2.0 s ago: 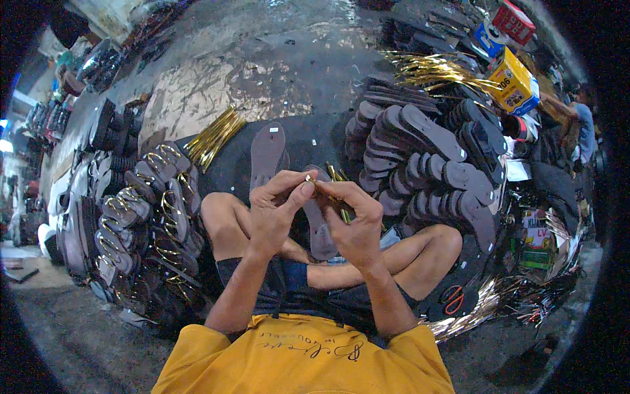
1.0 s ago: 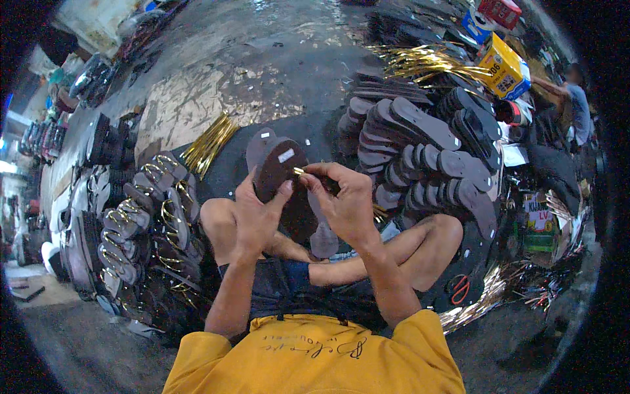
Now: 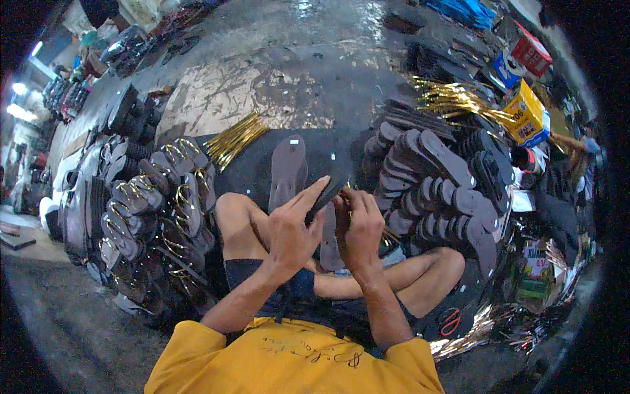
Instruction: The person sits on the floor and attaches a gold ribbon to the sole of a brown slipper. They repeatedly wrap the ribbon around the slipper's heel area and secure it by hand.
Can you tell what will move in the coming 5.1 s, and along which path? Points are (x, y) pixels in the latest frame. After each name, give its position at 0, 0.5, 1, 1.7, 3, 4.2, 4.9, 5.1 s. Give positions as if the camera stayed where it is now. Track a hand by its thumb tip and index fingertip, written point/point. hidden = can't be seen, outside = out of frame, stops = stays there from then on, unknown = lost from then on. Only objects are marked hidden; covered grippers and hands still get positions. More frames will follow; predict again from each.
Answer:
brown slipper sole: (330, 192) (341, 194) (342, 198) (347, 202) (308, 167) (325, 179) (315, 172) (321, 183)
gold ribbon strap: (349, 191) (352, 214) (354, 205) (341, 187) (353, 148) (365, 156) (335, 204) (337, 211)
left hand: (320, 210)/(324, 176) (332, 212)/(338, 179) (331, 214)/(341, 181) (333, 223)/(348, 188) (307, 203)/(306, 190) (311, 206)/(312, 188) (314, 181)/(301, 165) (315, 193)/(305, 173)
right hand: (343, 203)/(343, 192) (348, 206)/(348, 198) (347, 213)/(349, 200) (349, 215)/(349, 206) (340, 202)/(341, 193) (368, 191)/(370, 182) (343, 186)/(347, 181) (339, 186)/(344, 179)

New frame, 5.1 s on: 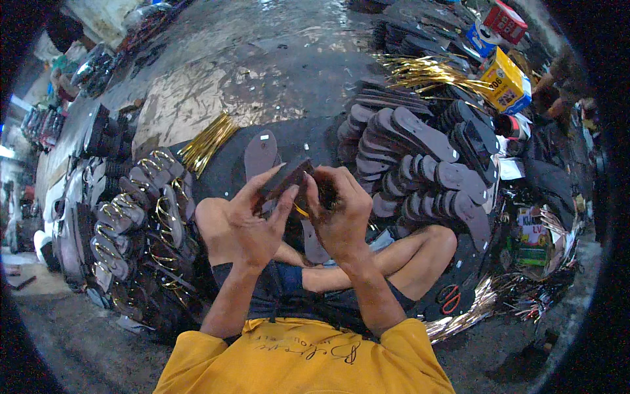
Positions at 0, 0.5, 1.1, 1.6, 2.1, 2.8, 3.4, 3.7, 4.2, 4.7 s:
brown slipper sole: (287, 179) (260, 176) (150, 244) (165, 243) stops
brown slipper sole: (261, 156) (261, 156) (261, 156) (261, 156) (261, 156) (261, 156) (261, 156) (272, 159) (289, 180) (296, 191)
gold ribbon strap: (301, 209) (284, 182) (143, 234) (156, 238) stops
gold ribbon strap: hidden hidden (335, 178) (350, 177) (330, 190) (331, 185) (400, 199) (355, 178) (343, 178) (325, 193)
left hand: (288, 189)/(275, 170) (237, 185)/(224, 177) (178, 263)/(185, 258) (235, 215)/(230, 200) (326, 202)/(327, 192) (319, 184)/(324, 170) (323, 204)/(294, 176) (296, 172)/(269, 144) (286, 172)/(275, 154) (295, 205)/(293, 175)
right hand: (312, 178)/(316, 170) (314, 193)/(333, 161) (346, 195)/(345, 183) (347, 188)/(352, 177) (336, 195)/(335, 182) (330, 200)/(326, 179) (337, 183)/(345, 183) (355, 180)/(355, 176) (342, 184)/(344, 177) (312, 188)/(320, 180)

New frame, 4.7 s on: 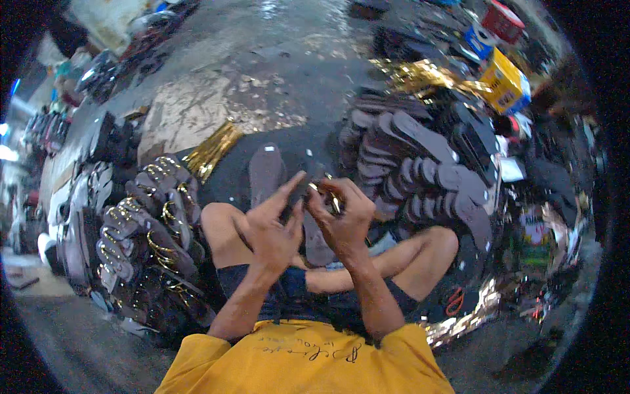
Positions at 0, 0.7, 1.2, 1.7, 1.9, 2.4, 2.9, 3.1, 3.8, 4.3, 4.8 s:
brown slipper sole: (298, 194) (315, 195) (314, 194) (323, 199) (304, 186) (295, 167) (302, 158) (305, 161) (307, 180) (291, 174) (294, 183)
gold ribbon strap: (327, 197) (326, 231) (328, 198) (341, 210) (336, 187) (326, 143) (330, 134) (331, 136) (335, 150) (320, 189) (313, 189)
left hand: (298, 209)/(296, 180) (310, 215)/(311, 180) (307, 216)/(310, 183) (307, 227)/(308, 182) (290, 229)/(292, 187) (297, 206)/(292, 188) (305, 204)/(301, 189) (304, 203)/(299, 189) (294, 210)/(295, 191) (289, 178)/(275, 163) (303, 200)/(285, 182)
right hand: (314, 192)/(321, 184) (327, 203)/(323, 204) (329, 211)/(325, 201) (332, 212)/(328, 198) (346, 194)/(341, 176) (333, 196)/(333, 188) (322, 195)/(326, 193) (317, 197)/(322, 193) (351, 189)/(354, 176) (333, 181)/(335, 173) (320, 190)/(325, 175)

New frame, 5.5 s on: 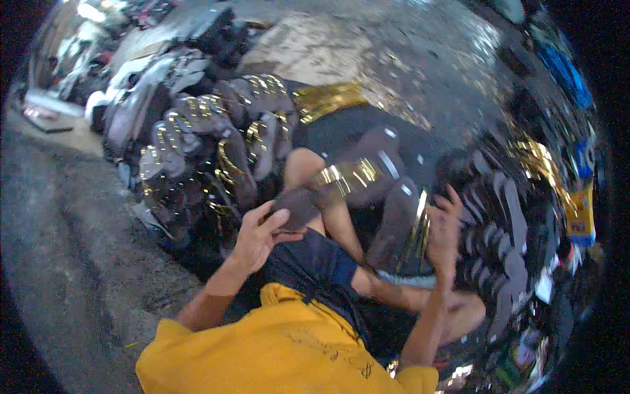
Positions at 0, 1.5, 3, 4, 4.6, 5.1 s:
brown slipper sole: (335, 183) (252, 203) stops
gold ribbon strap: (349, 174) (246, 195) stops
gold ribbon strap: hidden (433, 215) (437, 228) (415, 195) (399, 220) (418, 194)
left hand: (284, 214)/(288, 204) (437, 214)/(439, 203) (432, 208)/(430, 193) (409, 188)/(413, 178) (400, 179)/(406, 170) (402, 181)/(408, 176)
right hand: (426, 212)/(439, 198) (448, 227)/(453, 217) (451, 212)/(445, 207) (417, 208)/(424, 199) (448, 230)/(450, 222) (440, 218)/(447, 208)

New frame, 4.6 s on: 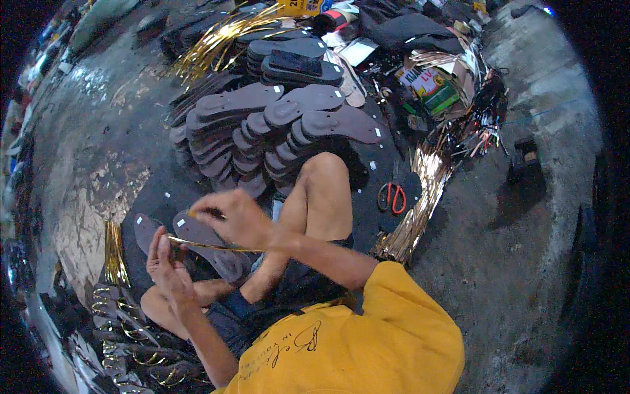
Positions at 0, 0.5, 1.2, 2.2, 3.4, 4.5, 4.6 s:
gold ribbon strap: (202, 245) (168, 235) (173, 237) (147, 274) (137, 245) (192, 205) (183, 215)
long gold ribbon strip: hidden hidden hidden hidden (479, 159) (263, 223) (268, 217)
left hand: (161, 240)/(159, 229) (163, 239)/(162, 230) (170, 241)/(168, 232) (106, 290)/(105, 280) (106, 250)/(106, 241) (216, 236)/(211, 212) (227, 243)/(228, 221)
right hand: (198, 215)/(195, 209) (179, 228)/(172, 219) (188, 237)/(181, 230) (453, 145)/(457, 144) (475, 166)/(472, 165) (304, 208)/(302, 198) (306, 203)/(304, 193)

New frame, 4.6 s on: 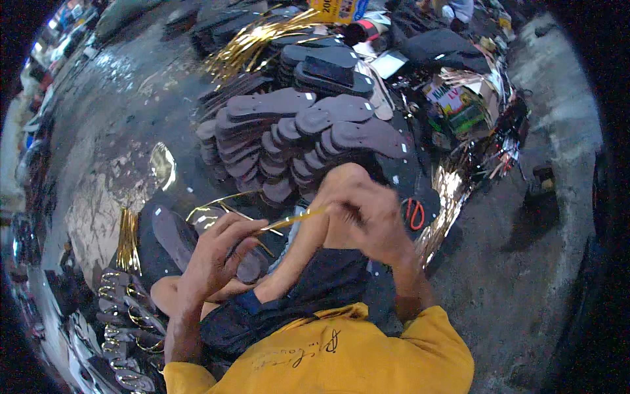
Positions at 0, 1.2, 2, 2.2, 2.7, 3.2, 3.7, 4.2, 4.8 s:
gold ribbon strap: (209, 209) (184, 202) (199, 202) (209, 203) (206, 199) (226, 245) (210, 241) (218, 231) (253, 188)
long gold ribbon strip: (293, 219) (225, 195) (222, 212) (226, 216) (223, 213) (201, 167) (217, 144) (273, 114) (356, 107)
red-handled scissors: (411, 212) (411, 212) (411, 212) (411, 212) (411, 212) (411, 212) (410, 206) (413, 195) (345, 153)
left hand: (250, 241)/(253, 219) (192, 211)/(197, 202) (215, 217)/(216, 206) (225, 219)/(227, 206) (220, 217)/(227, 208) (207, 200)/(222, 199) (207, 190)/(221, 189) (239, 159)/(252, 170) (320, 124)/(323, 137)
right hand: (332, 209)/(332, 199) (262, 190)/(262, 186) (246, 249)/(246, 250) (243, 248)/(243, 251) (247, 253)/(248, 254) (263, 262)/(261, 253) (410, 208)/(420, 211) (398, 195)/(397, 191) (339, 168)/(339, 163)

